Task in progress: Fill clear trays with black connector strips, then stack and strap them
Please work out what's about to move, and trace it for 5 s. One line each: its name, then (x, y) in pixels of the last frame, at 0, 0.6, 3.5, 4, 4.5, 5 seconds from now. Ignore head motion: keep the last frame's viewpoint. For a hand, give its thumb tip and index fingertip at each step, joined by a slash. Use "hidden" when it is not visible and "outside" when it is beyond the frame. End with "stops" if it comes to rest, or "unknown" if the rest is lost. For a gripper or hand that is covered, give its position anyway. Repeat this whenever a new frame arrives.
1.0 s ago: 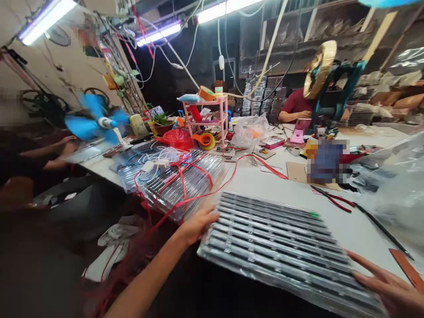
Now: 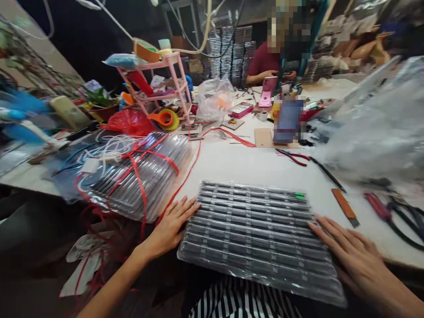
tray of black connector strips: (252, 231) (250, 189) stops
clear ribbed plastic tray cover: hidden (250, 188) hidden (402, 178) (402, 180) (408, 180)
left hand: (185, 224)/(199, 205) (193, 165)/(195, 173) (234, 215)/(238, 216) (258, 221)/(262, 222) (265, 218)/(268, 219) (276, 223)/(278, 217)

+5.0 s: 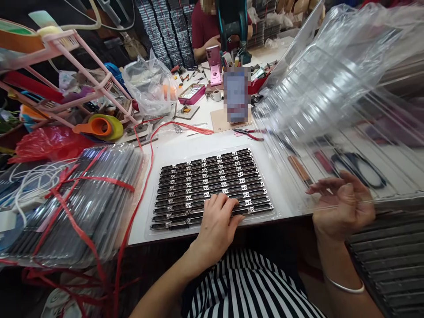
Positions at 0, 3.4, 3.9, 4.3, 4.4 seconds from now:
clear ribbed plastic tray cover: (338, 137) hidden hidden (220, 188) (220, 189)
left hand: (239, 213)/(240, 207) (171, 230)/(177, 233) (129, 230)/(136, 224) (124, 222)/(134, 212) (133, 216)/(142, 205)

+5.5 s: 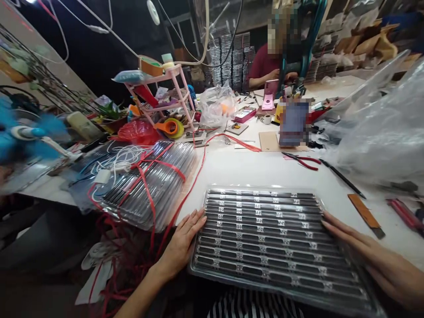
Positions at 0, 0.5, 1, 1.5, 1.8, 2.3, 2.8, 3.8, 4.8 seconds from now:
tray of black connector strips: (265, 237) (277, 212) (258, 204) (259, 204) (256, 200) stops
clear ribbed plastic tray cover: (265, 237) (278, 213) hidden hidden hidden hidden hidden hidden hidden
clear ribbed tray cover with green mark: hidden hidden (258, 203) (259, 202) (256, 198) (199, 190) (146, 182) stops
left hand: (195, 235)/(207, 218) (193, 196)/(199, 189) unknown

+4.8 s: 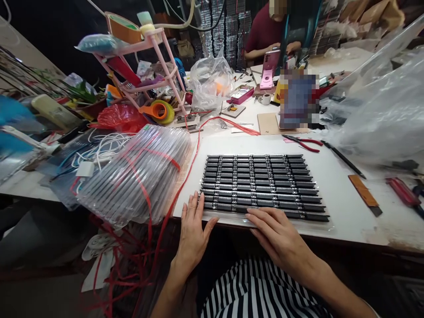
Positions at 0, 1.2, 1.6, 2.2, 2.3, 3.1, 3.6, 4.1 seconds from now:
orange utility knife: (364, 194) hidden hidden (222, 144) (221, 144) (219, 145) (218, 145) (213, 145)
left hand: (214, 217)/(203, 193) (207, 160)/(211, 155) (217, 167)/(210, 154) (224, 183)/(222, 164) stops

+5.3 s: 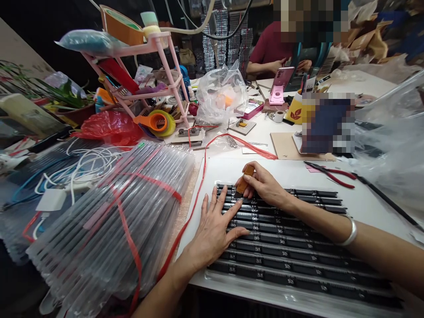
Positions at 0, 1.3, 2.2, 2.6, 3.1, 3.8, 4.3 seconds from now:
tray of black connector strips: (288, 237) (292, 233) (287, 231) (289, 229) (294, 231) (302, 237) (298, 235)
orange utility knife: (244, 180) (384, 187) (392, 191) (408, 191) (423, 190) outside outside
left hand: (246, 229)/(242, 201) (240, 217)/(229, 185) (275, 247)/(268, 203) (305, 264)/(299, 213) (338, 286)/(329, 226) (294, 285)/(290, 239) (271, 280)/(268, 243)
right hand: (241, 175)/(244, 173) (386, 180)/(378, 170) (397, 184)/(384, 172) (413, 184)/(399, 170) outside/(414, 169) outside outside

